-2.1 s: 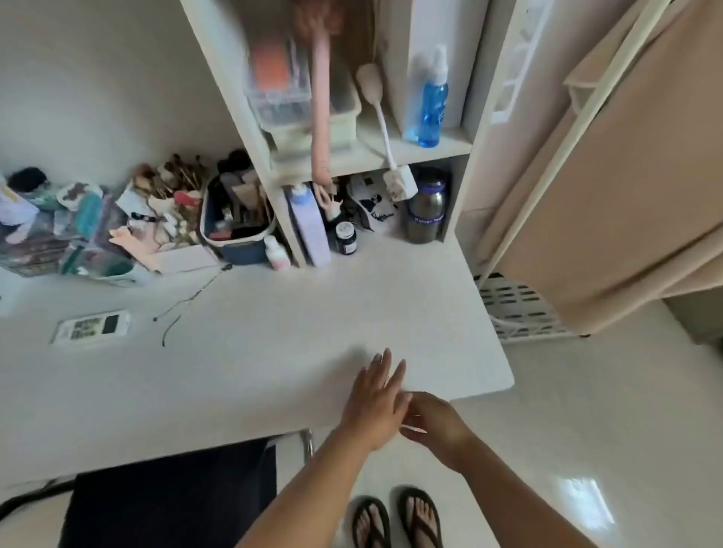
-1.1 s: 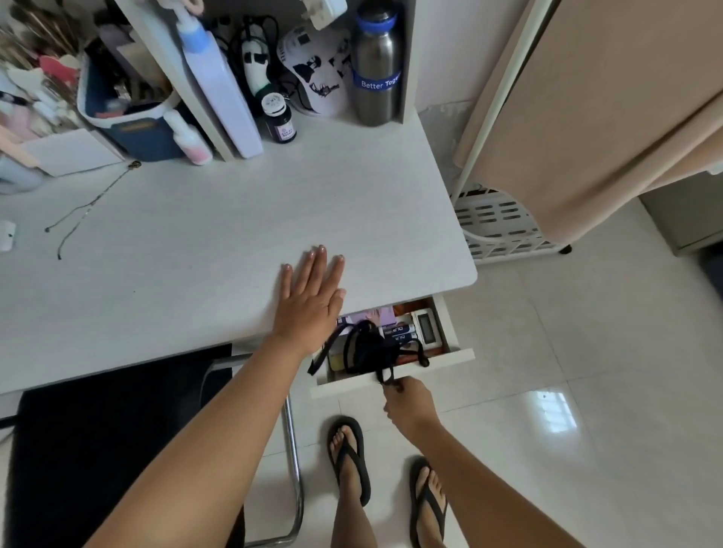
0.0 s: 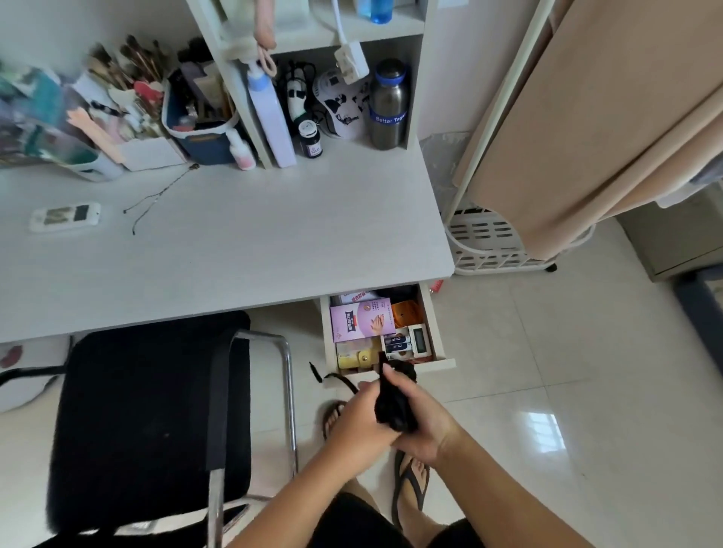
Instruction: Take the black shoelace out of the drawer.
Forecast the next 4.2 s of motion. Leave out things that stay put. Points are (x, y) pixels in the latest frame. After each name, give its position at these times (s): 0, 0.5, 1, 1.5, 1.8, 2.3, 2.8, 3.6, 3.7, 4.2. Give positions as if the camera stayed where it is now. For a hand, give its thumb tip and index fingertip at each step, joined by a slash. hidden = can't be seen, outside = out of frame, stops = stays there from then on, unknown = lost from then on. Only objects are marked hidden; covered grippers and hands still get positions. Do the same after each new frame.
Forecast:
white desk drawer: (382, 337) (382, 337) (382, 337) (382, 337) (379, 342) (376, 292) hidden hidden hidden hidden
black shoelace bundle: (394, 397) (528, 398) (502, 363) (422, 424) (447, 393) (447, 351) (431, 290) (382, 205) (381, 216) (270, 406)
left hand: (406, 420)/(402, 373) (356, 387)/(365, 386) (397, 376)/(409, 382) (369, 335)/(384, 336) (371, 368)/(385, 377) (373, 310)/(369, 297) (388, 229)/(416, 258) (186, 265)/(222, 283) (156, 303)/(200, 320) unknown
right hand: (384, 375)/(364, 387) (518, 414)/(496, 390) (468, 354)/(473, 347) (400, 395)/(398, 402) (432, 373)/(441, 376) (431, 325)/(451, 324) (407, 240)/(404, 251) (342, 180)/(365, 163) (346, 190)/(364, 171) (173, 499)/(194, 472)

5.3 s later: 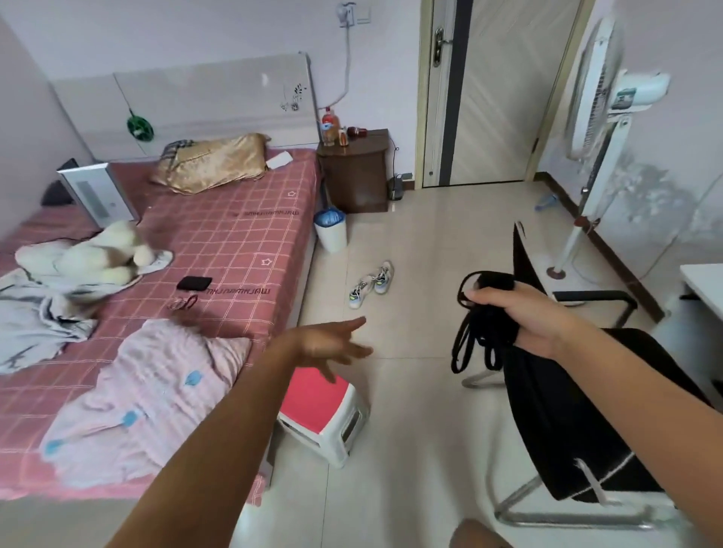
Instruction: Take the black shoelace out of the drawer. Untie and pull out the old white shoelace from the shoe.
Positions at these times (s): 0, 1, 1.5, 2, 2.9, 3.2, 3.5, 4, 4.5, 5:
black shoelace bundle: (488, 321) (392, 131) (407, 124) (415, 200) (411, 239) (414, 249) (403, 257) (404, 254) (410, 264) (424, 259)
left hand: (375, 340)/(371, 321) (371, 147)/(372, 150) (385, 131)/(383, 134) (383, 183)/(386, 183) (416, 237)/(413, 226) (421, 260)/(421, 262) (408, 258)/(407, 260) (411, 238)/(412, 240) (386, 277)/(385, 269) (370, 278)/(368, 270)
right hand: (464, 295)/(470, 297) (400, 161)/(398, 155) (420, 153)/(417, 152) (433, 235)/(429, 234) (410, 228)/(410, 233) (437, 215)/(431, 215) (447, 236)/(447, 238) (422, 255)/(422, 256) (410, 280)/(408, 273) (416, 273)/(418, 267)

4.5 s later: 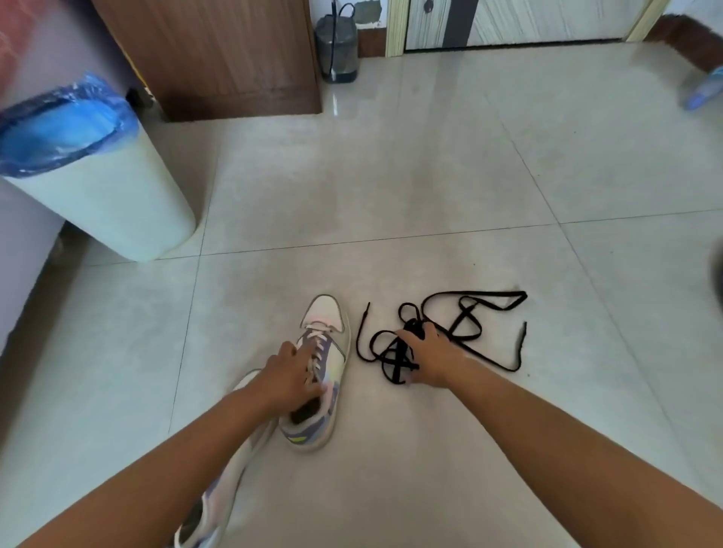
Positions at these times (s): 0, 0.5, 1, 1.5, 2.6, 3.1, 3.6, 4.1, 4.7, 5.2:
black shoelace bundle: (420, 333) (487, 319) (477, 327) stops
white and purple sneaker: (224, 480) (216, 466) (270, 411) (286, 402) (288, 401) (285, 399) (286, 398) (275, 380) (282, 415) (288, 413)
white and purple sneaker: (316, 371) (324, 381) (346, 365) (342, 373) stops
white shoelace: hidden (225, 428) (262, 403) (273, 388) (276, 394) (277, 390) (271, 381) (261, 369) (271, 398) (283, 398)
left hand: (325, 388)/(319, 338) (247, 428)/(241, 377) (249, 444)/(248, 418) (277, 416)/(267, 418) (258, 396)/(262, 403) (126, 433)/(132, 433) (274, 422)/(262, 384) (239, 396)/(213, 367) (260, 412)/(240, 416) (219, 421)/(202, 445)
right hand: (413, 369)/(402, 333) (435, 345)/(437, 318) (381, 383)/(373, 350) (282, 419)/(287, 391) (285, 392)/(294, 407) (419, 299)/(419, 308) (291, 402)/(290, 340) (295, 386)/(299, 369) (304, 430)/(295, 425) (323, 354)/(338, 334)

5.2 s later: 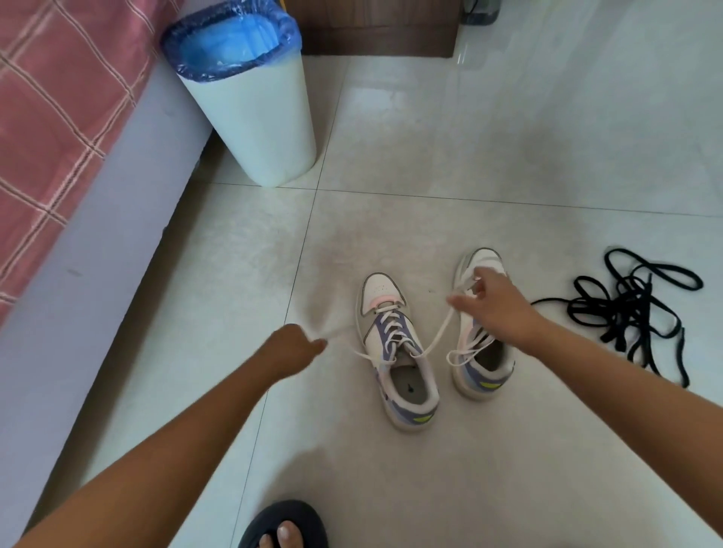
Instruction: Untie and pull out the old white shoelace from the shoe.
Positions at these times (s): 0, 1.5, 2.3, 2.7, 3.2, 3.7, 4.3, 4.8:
white and purple sneaker: (395, 350) (389, 350) (390, 350) (391, 349) (391, 349) (379, 342) (362, 328) (360, 328)
white shoelace: (394, 336) (383, 328) (384, 333) (385, 328) (387, 329) (388, 323) (374, 309) (375, 309)
left hand: (333, 342)/(316, 360) (370, 337)/(351, 329) (374, 341)/(372, 349) (262, 308)/(267, 285) (389, 358)/(371, 351) (358, 338)/(346, 330) (340, 322)/(327, 317) (340, 324)/(327, 316)
right hand: (445, 302)/(459, 286) (400, 345)/(402, 339) (400, 344)/(402, 339) (403, 341)/(406, 336) (402, 337)/(403, 335) (396, 315)/(408, 322) (393, 294)/(410, 299) (414, 298)/(417, 296)

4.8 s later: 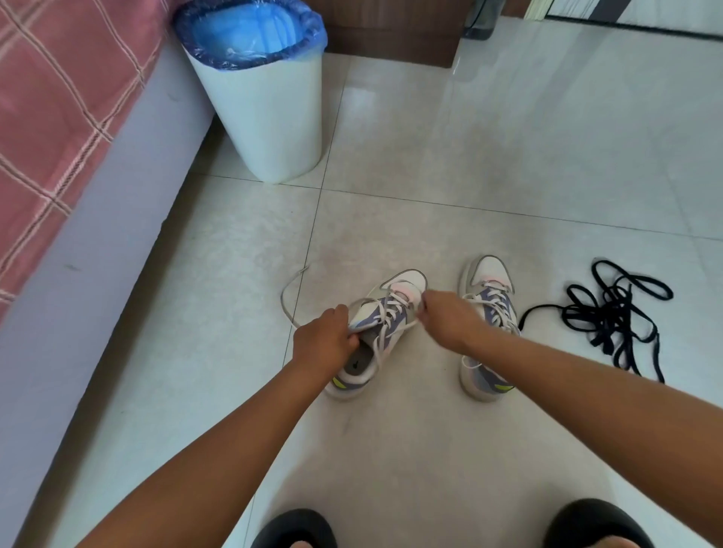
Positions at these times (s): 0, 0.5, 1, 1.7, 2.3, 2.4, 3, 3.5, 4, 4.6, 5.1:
white and purple sneaker: (377, 332) (382, 327) (388, 322) (403, 331) (398, 341) (400, 340) (397, 332) stops
left hand: (355, 327)/(341, 320) (355, 329)/(343, 321) (356, 334)/(342, 329) (371, 328)/(361, 325) (384, 341)/(365, 350) (380, 329)/(366, 347) (361, 339)/(352, 326) (348, 321)/(338, 321) (342, 324)/(339, 316) (328, 325)/(327, 325) (369, 319)/(369, 334)
right hand: (430, 303)/(432, 301) (396, 334)/(404, 347) (466, 250)/(472, 244) (413, 335)/(416, 322) (401, 346)/(406, 335) (400, 332)/(406, 333) (400, 324)/(406, 328) (411, 317)/(417, 309) (428, 315)/(430, 302) (447, 293)/(451, 296) (396, 313)/(406, 324)

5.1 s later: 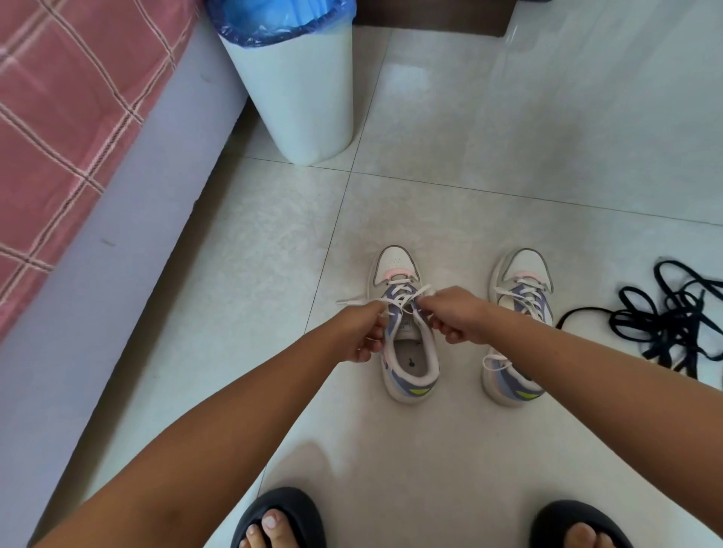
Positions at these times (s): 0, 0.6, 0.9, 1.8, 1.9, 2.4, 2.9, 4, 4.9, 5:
white shoelace: (402, 298) (402, 301) (401, 299) (391, 287) (391, 288) (394, 303) (401, 301) (409, 304) (405, 298) (405, 298)
left hand: (387, 309)/(384, 324) (283, 317)/(294, 315) (362, 303)/(361, 332) (398, 316)/(381, 307) (397, 311)/(379, 297) (363, 329)/(361, 305) (382, 331)/(391, 306) (372, 301)/(364, 312) (404, 300)/(391, 312) (397, 305)/(385, 312)
right hand: (417, 304)/(425, 316) (523, 288)/(516, 268) (435, 289)/(451, 315) (398, 326)/(407, 304) (402, 316)/(411, 294) (430, 322)/(418, 306) (426, 336)/(417, 318) (438, 285)/(437, 280) (415, 299)/(425, 309) (417, 298)/(426, 307)

